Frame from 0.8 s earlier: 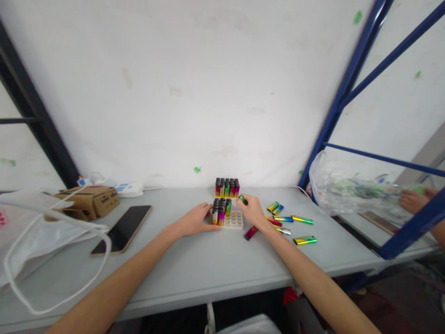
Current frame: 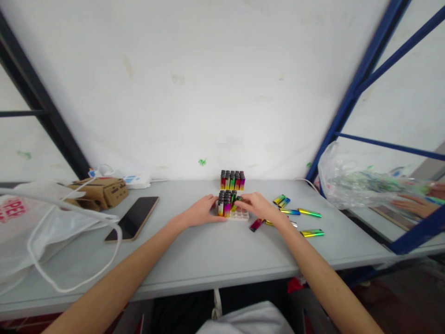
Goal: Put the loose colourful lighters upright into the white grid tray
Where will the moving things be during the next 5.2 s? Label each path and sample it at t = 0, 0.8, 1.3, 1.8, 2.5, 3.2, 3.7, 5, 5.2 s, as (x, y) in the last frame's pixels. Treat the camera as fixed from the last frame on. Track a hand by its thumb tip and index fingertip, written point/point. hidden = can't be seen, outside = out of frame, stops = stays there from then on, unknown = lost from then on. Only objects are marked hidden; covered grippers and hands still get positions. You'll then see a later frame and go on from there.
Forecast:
blue-gold lighter: hidden (255, 208) (251, 196) (248, 189) (247, 192) (238, 201) (235, 203) stops
right hand: (235, 201)/(243, 208) (250, 199)/(252, 199) (249, 200)/(249, 197) (242, 188)/(246, 197) (239, 190)/(243, 198) (234, 202)/(236, 202) (232, 208)/(239, 208) (275, 182)/(276, 186) (292, 183)/(292, 184)

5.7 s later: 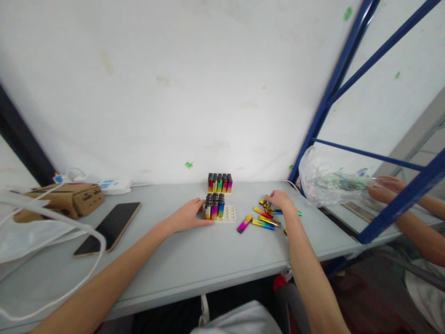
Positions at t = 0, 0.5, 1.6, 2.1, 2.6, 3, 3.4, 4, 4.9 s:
blue-gold lighter: (268, 204) (257, 197) (240, 194) (232, 202) (223, 211) (225, 210) (221, 213) stops
green-gold lighter: (295, 231) (295, 231) (295, 231) (295, 231) (295, 231) (295, 231) (295, 231) (294, 231) (270, 212)
right hand: (266, 197)/(271, 199) (258, 202)/(257, 193) (234, 193)/(240, 201) unknown

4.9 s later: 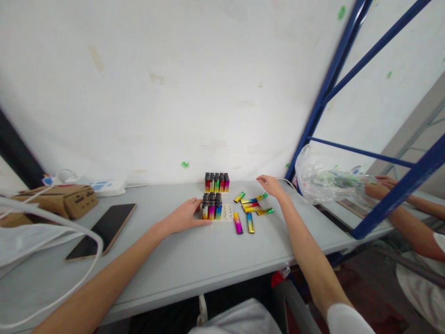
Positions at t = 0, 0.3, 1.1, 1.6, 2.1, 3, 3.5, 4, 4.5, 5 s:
green-gold lighter: (261, 197) (262, 195) (245, 185) (241, 193) (233, 191) (224, 202) stops
magenta-gold lighter: (238, 223) (238, 223) (238, 223) (238, 223) (238, 223) (238, 223) (237, 224) (247, 188) (248, 177) (239, 185)
right hand: (261, 182)/(256, 182) (263, 200)/(259, 198) (241, 183)/(240, 189) (234, 191)/(242, 200) (230, 192)/(233, 199) (221, 209)/(229, 210) (234, 223)/(230, 212) (245, 186)/(246, 181) (251, 178)/(251, 177) (240, 186)/(240, 187)

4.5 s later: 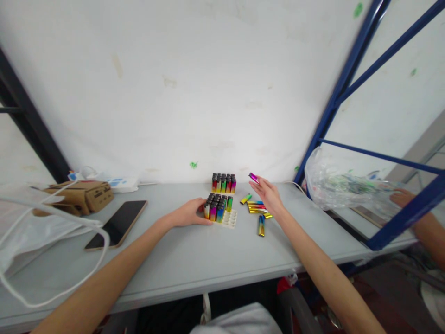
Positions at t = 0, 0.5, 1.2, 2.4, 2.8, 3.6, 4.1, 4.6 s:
magenta-gold lighter: (254, 178) (245, 186) (249, 190) (239, 209) (233, 206) (230, 207) stops
right hand: (258, 179)/(258, 178) (247, 187)/(247, 188) (243, 187)/(246, 196) (233, 201)/(240, 213) (229, 201)/(235, 213) (224, 207)/(235, 214) (253, 194)/(253, 194) (256, 204)/(255, 203)

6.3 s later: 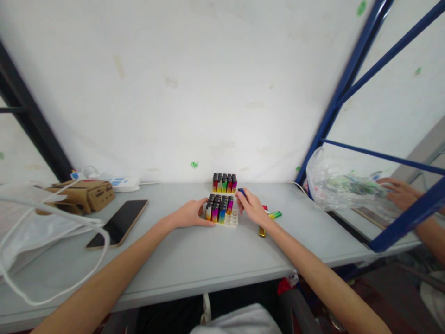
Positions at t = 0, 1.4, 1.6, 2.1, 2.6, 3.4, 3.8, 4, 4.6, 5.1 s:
blue-gold lighter: (241, 194) (229, 210) (229, 210) (229, 210) (229, 210) (229, 210) (229, 210) (229, 210) hidden hidden
green-gold lighter: (246, 198) (246, 198) (246, 198) (249, 196) (251, 192) (249, 197) (241, 205) (234, 210) (231, 212) (229, 213)
right hand: (237, 193)/(238, 202) (261, 195)/(257, 192) (250, 200)/(245, 195) (251, 199)/(251, 196) (250, 185)/(248, 190) (241, 195)/(249, 204) (237, 200)/(246, 208) (232, 208)/(243, 214) (229, 212)/(238, 216) (243, 199)/(248, 209)

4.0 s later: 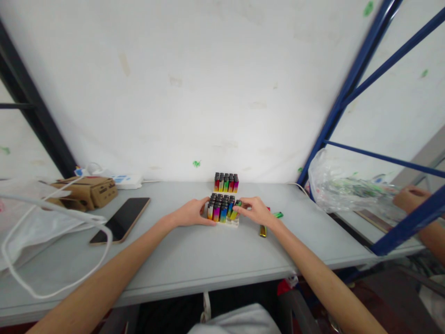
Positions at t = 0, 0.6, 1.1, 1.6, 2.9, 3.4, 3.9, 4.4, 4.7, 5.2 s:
red-gold lighter: (261, 207) (261, 207) (261, 207) (261, 207) (259, 207) (258, 195) (245, 197) stops
right hand: (234, 207)/(244, 213) (231, 212)/(239, 215) (244, 199)/(249, 209) (265, 201)/(265, 202) (263, 209)/(263, 208) (257, 192)/(256, 190) (243, 191)/(241, 195) (243, 196)/(250, 206) (242, 194)/(249, 205) (240, 196)/(246, 204)

